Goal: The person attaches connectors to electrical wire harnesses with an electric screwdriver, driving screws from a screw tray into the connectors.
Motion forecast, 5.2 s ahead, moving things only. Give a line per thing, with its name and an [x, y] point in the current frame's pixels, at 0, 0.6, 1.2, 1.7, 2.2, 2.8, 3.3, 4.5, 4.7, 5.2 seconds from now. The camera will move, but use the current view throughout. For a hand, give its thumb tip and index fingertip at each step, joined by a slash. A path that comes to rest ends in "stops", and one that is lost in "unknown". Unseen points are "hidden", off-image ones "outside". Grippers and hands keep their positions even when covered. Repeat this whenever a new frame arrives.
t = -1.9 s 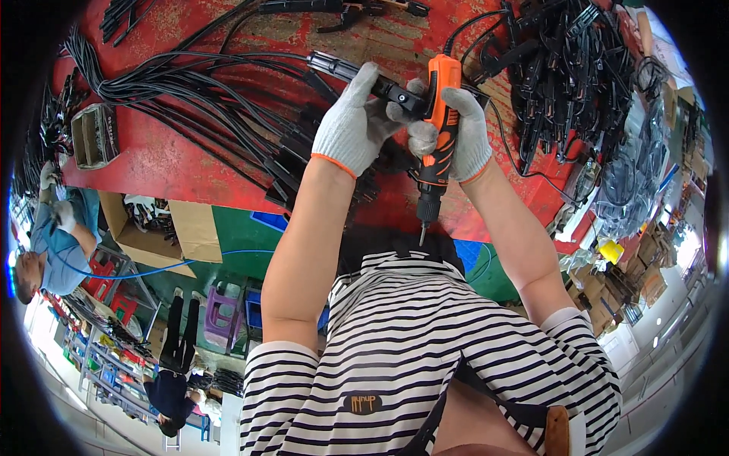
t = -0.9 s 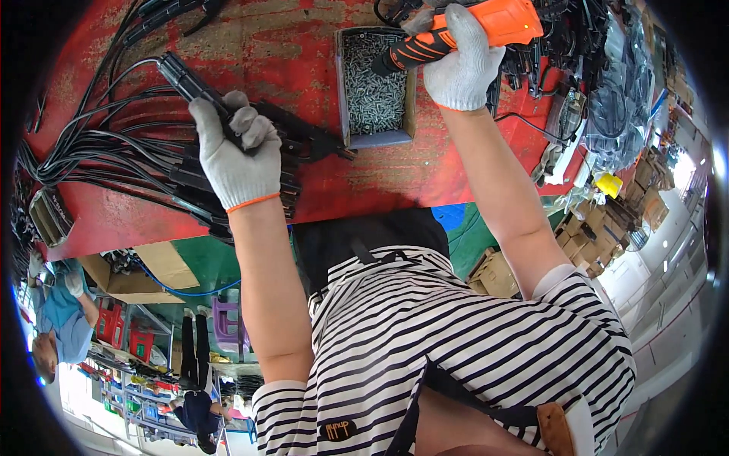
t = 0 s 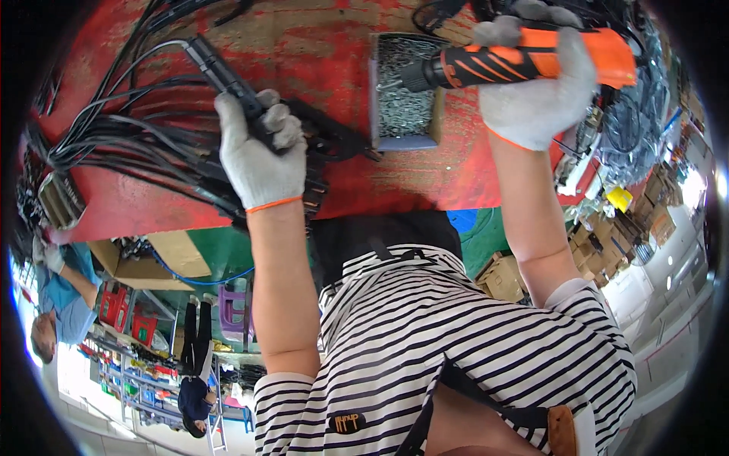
orange and black electric screwdriver: [518, 63] [369, 27] [348, 33] [337, 38] [343, 37] [471, 8] [514, 44] [318, 67] [306, 75] [292, 88]
black clamp connector with cable: [236, 93] [240, 103] [243, 104] [243, 105] [246, 105] [272, 113] [283, 73] hidden hidden hidden
black clamp connector with cable: [201, 0] [201, 0] [201, 0] [201, 0] [201, 0] [201, 0] [201, 0] [194, 53] [186, 55] [195, 45]
left hand: [214, 100]/[260, 96] [219, 119]/[251, 113] [219, 122]/[266, 121] [226, 119]/[248, 112] [231, 116]/[245, 114] [312, 131]/[272, 119] [307, 108]/[285, 105] [159, 51]/[169, 40] [167, 49]/[177, 43] [165, 31]/[175, 25]
right hand: [576, 39]/[561, 19] outside outside outside outside outside [560, 27]/[544, 4] outside/[250, 27] [288, 6]/[244, 33] [288, 14]/[253, 34]

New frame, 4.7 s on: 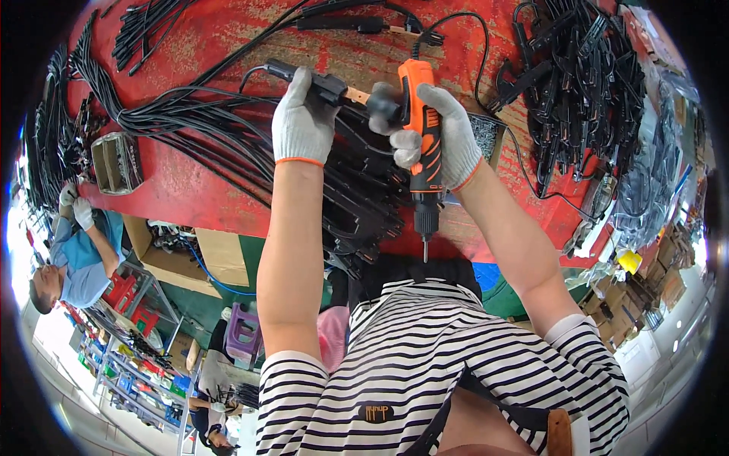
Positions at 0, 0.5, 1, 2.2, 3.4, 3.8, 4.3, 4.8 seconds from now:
orange and black electric screwdriver: [423, 139] [404, 144] [407, 142] [575, 159] [540, 141] [553, 145] [493, 125] [455, 125]
black clamp connector with cable: [330, 89] [330, 81] [324, 82] [356, 131] [358, 132] [350, 137] [346, 146] [340, 149]
left hand: [298, 73]/[306, 72] [289, 54]/[297, 53] [291, 53]/[298, 64] [350, 113]/[365, 111] [350, 120]/[364, 126] [331, 131]/[362, 142] [336, 144]/[353, 154] [330, 147]/[355, 160]
right hand: [423, 87]/[379, 91] [414, 89]/[381, 93] [413, 96]/[383, 103] [597, 151]/[587, 128] [547, 136]/[557, 123] [586, 138]/[577, 115] [545, 90]/[525, 78] [501, 78]/[486, 75]

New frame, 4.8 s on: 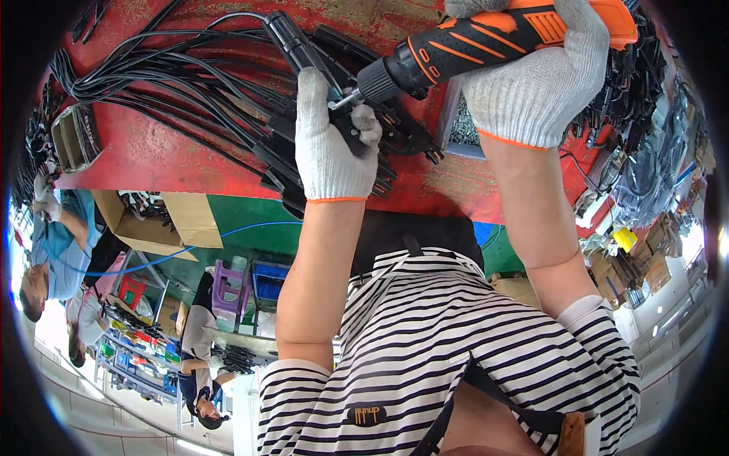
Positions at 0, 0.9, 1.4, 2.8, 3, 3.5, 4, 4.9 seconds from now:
orange and black electric screwdriver: [496, 40] [506, 40] [488, 29] [477, 28] [469, 24] [621, 97] [614, 238] [608, 263]
black clamp connector with cable: [316, 78] [322, 76] [317, 77] [325, 72] [324, 71] [352, 79] hidden hidden
left hand: [300, 74]/[335, 91] [313, 73]/[340, 87] [308, 74]/[343, 89] [327, 66]/[327, 73] [328, 65]/[328, 73] [364, 86]/[347, 70] [472, 112]/[430, 69] outside
right hand: outside [591, 0]/outside outside outside outside [656, 93]/[638, 57] [591, 245]/[605, 223] [636, 280]/[634, 260]

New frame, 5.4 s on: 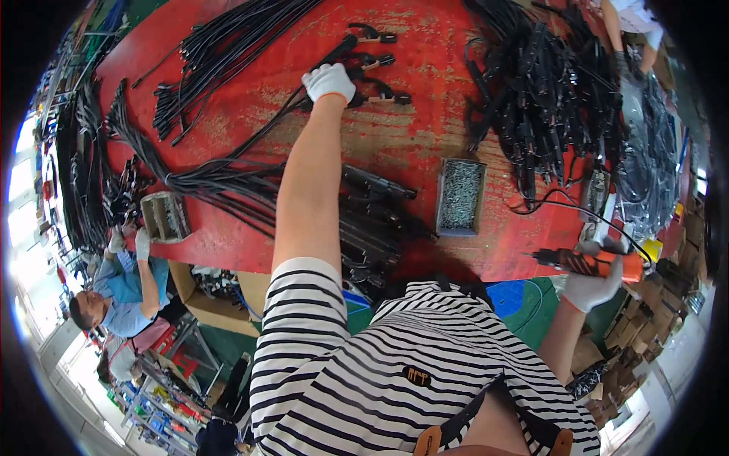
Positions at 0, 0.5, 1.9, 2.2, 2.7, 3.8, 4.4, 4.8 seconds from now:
orange and black electric screwdriver: [590, 263] [506, 239] [422, 237] [420, 242] [543, 212] [503, 185] [499, 177] [508, 178]
black clamp connector with cable: [355, 98] [344, 159] [366, 198] [363, 199] [356, 214] [359, 223] stops
left hand: [341, 81]/[335, 74] [331, 163]/[339, 147] [365, 195]/[374, 195] [370, 196]/[372, 197] [358, 202]/[362, 200] [353, 219]/[370, 223] [347, 220]/[366, 222] [338, 224]/[365, 223]
right hand: [618, 262]/[614, 245] [508, 229]/[493, 206] [412, 202]/[395, 208] [412, 206]/[393, 212] [561, 194]/[553, 181] [503, 174]/[509, 160] [497, 165]/[504, 153] [511, 165]/[516, 152]

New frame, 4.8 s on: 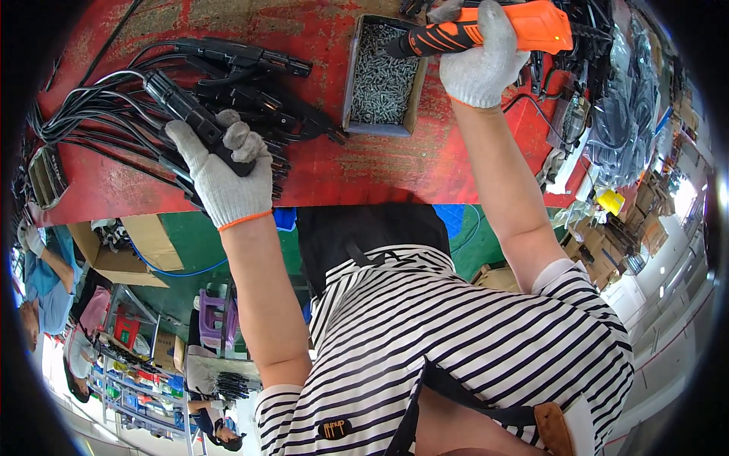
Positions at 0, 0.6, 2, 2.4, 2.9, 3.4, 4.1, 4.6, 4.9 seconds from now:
orange and black electric screwdriver: [481, 32] hidden [525, 39] [523, 32] [171, 44] [123, 95] [124, 89] [141, 70] [148, 61]
black clamp connector with cable: [200, 121] [198, 122] [191, 121] [186, 123] [168, 139] [161, 142] [158, 144] [157, 140] [160, 137]
left hand: [168, 126]/[216, 118] [175, 125]/[212, 120] [168, 122]/[211, 121] [165, 121]/[209, 121] [151, 141]/[187, 148] [151, 144]/[178, 147] [147, 147]/[175, 150] [135, 155]/[178, 140] [137, 153]/[181, 139]

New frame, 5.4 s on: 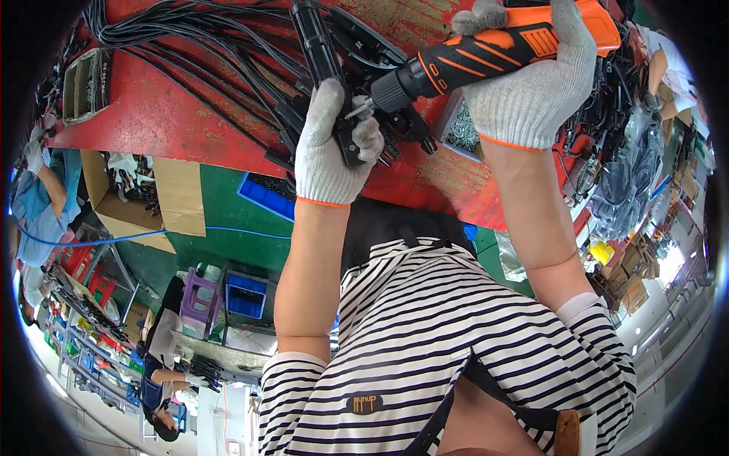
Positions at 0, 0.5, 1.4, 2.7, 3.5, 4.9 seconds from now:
orange and black electric screwdriver: [498, 52] [532, 42] [565, 106] [582, 110] [535, 74] [494, 49]
black clamp connector with cable: [329, 80] [319, 93] [334, 77] [345, 74] [335, 77] [330, 81]
left hand: [312, 83]/[350, 102] [316, 95]/[330, 108] [309, 75]/[344, 77] [313, 71]/[355, 84] [309, 76]/[351, 89] [303, 79]/[349, 97]
right hand: [574, 9]/outside [568, 20]/[561, 7] [574, 93]/[575, 82] [598, 101]/[597, 86] [616, 43]/[586, 21] outside

